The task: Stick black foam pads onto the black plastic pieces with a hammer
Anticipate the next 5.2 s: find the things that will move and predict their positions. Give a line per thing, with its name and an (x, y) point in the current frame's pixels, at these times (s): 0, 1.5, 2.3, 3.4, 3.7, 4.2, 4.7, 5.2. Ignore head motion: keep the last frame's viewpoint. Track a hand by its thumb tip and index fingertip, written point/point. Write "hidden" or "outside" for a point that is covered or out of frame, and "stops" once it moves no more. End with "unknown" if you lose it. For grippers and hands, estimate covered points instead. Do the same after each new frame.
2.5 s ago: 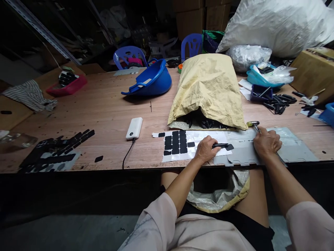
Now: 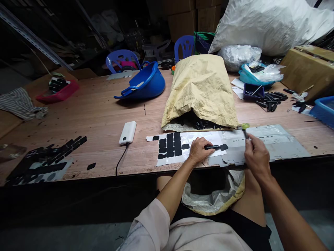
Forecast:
small hammer with yellow-tipped head: (247, 138) (252, 128) stops
left hand: (213, 150)/(213, 147) (213, 150)/(212, 147) (220, 190)/(219, 186) (212, 147)/(211, 146) (212, 151)/(211, 146) stops
right hand: (247, 140)/(244, 133) (252, 129)/(252, 128) stops

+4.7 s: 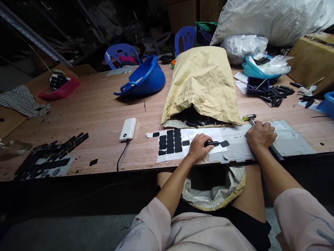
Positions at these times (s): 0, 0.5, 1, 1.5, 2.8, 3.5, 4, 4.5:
small hammer with yellow-tipped head: (254, 124) (254, 124) (255, 124) (228, 145) (255, 126) stops
left hand: (212, 146)/(212, 143) (213, 146)/(213, 142) (212, 146)/(213, 142) (213, 146)/(213, 143) (214, 145)/(212, 143) (215, 191)/(216, 184) (188, 125)/(192, 123) (198, 132)/(200, 130)
right hand: (253, 126)/(255, 124) (254, 125)/(255, 124) (254, 125)/(254, 124) (230, 148)/(227, 142) (255, 126)/(256, 123) stops

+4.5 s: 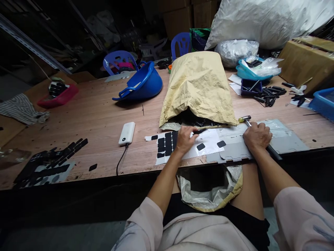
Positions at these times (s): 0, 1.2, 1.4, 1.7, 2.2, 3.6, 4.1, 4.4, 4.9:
small hammer with yellow-tipped head: (249, 125) (220, 149) (217, 152) (221, 150) (253, 126) (250, 126) stops
black plastic piece: (198, 132) (210, 144) (208, 145) (209, 144) (212, 144) hidden hidden hidden hidden
left hand: (195, 134)/(198, 131) (210, 146)/(211, 143) (211, 146)/(211, 143) (210, 147)/(211, 143) (212, 146)/(211, 143) (189, 125)/(190, 123) (213, 147)/(213, 142) (209, 147)/(209, 142) (209, 147)/(210, 142)
right hand: (250, 126)/(251, 124) (221, 152)/(217, 144) (221, 154)/(216, 147) (224, 153)/(220, 146) (251, 126)/(252, 122) stops

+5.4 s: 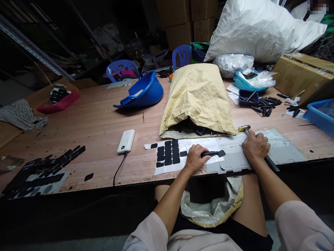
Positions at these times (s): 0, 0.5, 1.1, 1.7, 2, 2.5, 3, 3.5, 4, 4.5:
small hammer with yellow-tipped head: (248, 135) (248, 134) (250, 135) (214, 159) (221, 155) (251, 133) stops
black plastic piece: (209, 153) (210, 153) (210, 153) (207, 152) (210, 152) (211, 151) (221, 200) hidden hidden hidden
left hand: (209, 156)/(209, 152) (209, 157)/(209, 153) (209, 156)/(209, 152) (210, 155)/(209, 152) (210, 155)/(209, 153) (210, 154)/(209, 152) (219, 202)/(217, 196) (209, 156)/(213, 152) (196, 135)/(196, 133) (212, 155)/(209, 151)
right hand: (249, 136)/(249, 131) (249, 136)/(249, 132) (250, 138)/(249, 131) (219, 162)/(213, 154) (224, 160)/(219, 152) (250, 133)/(249, 129) stops

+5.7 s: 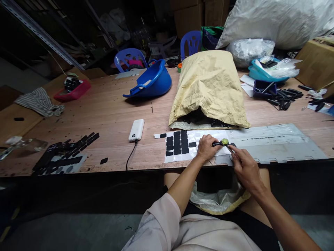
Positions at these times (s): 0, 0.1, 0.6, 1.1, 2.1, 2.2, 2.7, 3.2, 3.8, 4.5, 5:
small hammer with yellow-tipped head: (231, 150) (238, 145) (261, 124) (261, 125) (260, 125) (259, 124) (259, 124) (260, 125) (232, 149) (244, 145) (261, 130)
black plastic piece: (219, 144) (221, 143) (221, 143) (229, 185) hidden hidden hidden hidden hidden hidden hidden
left hand: (221, 145)/(219, 143) (221, 145)/(219, 143) (221, 146)/(219, 143) (225, 186)/(223, 181) (191, 120)/(188, 122) (189, 124)/(187, 125) (219, 146)/(219, 143) stops
right hand: (235, 153)/(229, 145) (241, 148)/(236, 140) (260, 124)/(261, 121) (260, 123)/(262, 123) (261, 124)/(261, 124) (261, 124)/(261, 124) (260, 124)/(260, 124) (260, 124)/(260, 123) (233, 153)/(227, 141) (244, 149)/(239, 137) (260, 131)/(260, 126)

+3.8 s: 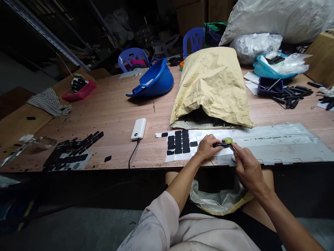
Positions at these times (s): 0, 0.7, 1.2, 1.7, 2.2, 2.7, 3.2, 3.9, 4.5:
small hammer with yellow-tipped head: (233, 149) (246, 146) (265, 129) stops
black plastic piece: (220, 144) (222, 144) (223, 143) (228, 190) hidden hidden hidden hidden hidden
left hand: (221, 148)/(222, 144) (221, 147)/(222, 144) (221, 146)/(221, 144) (226, 193)/(226, 188) (227, 184)/(227, 182) (217, 119)/(215, 121) (217, 148)/(217, 144) (221, 147)/(221, 144) (221, 148)/(221, 144)
right hand: (235, 153)/(228, 141) (246, 150)/(241, 137) (264, 131)/(264, 126) stops

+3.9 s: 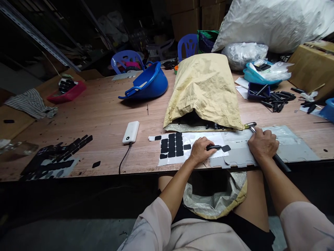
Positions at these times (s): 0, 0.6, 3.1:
small hammer with yellow-tipped head: (255, 132) (255, 132) (260, 139)

